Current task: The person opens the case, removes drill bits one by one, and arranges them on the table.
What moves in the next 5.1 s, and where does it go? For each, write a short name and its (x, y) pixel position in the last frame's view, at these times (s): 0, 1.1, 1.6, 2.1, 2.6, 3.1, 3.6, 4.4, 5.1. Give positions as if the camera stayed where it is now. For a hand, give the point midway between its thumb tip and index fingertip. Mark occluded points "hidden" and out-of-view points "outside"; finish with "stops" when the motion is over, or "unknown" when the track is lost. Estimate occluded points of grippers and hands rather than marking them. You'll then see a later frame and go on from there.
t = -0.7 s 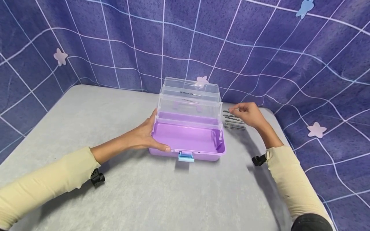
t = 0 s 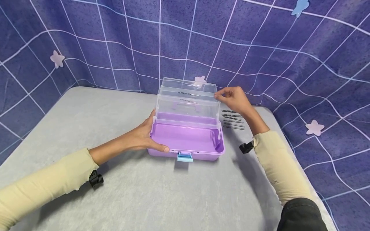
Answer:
dark twist drill bit: (188, 94) (188, 94) (185, 94) (189, 94) (204, 93) (226, 103) (236, 117) (232, 130) (232, 130)
right hand: (211, 96) (195, 96) (191, 95) (194, 96) (211, 97) (231, 107) (243, 119) (237, 132) (227, 106)

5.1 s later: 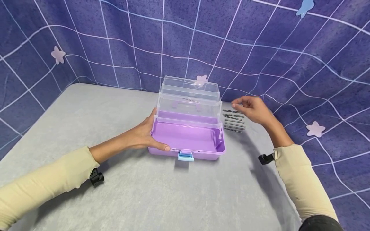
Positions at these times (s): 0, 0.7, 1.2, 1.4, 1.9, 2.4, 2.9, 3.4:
thin twist drill bit: (190, 100) (190, 100) (190, 100) (189, 99) (193, 97) (205, 91) (231, 109) (236, 122)
right hand: (228, 105) (198, 95) (193, 97) (195, 98) (197, 98) (209, 95) (236, 112) (241, 128)

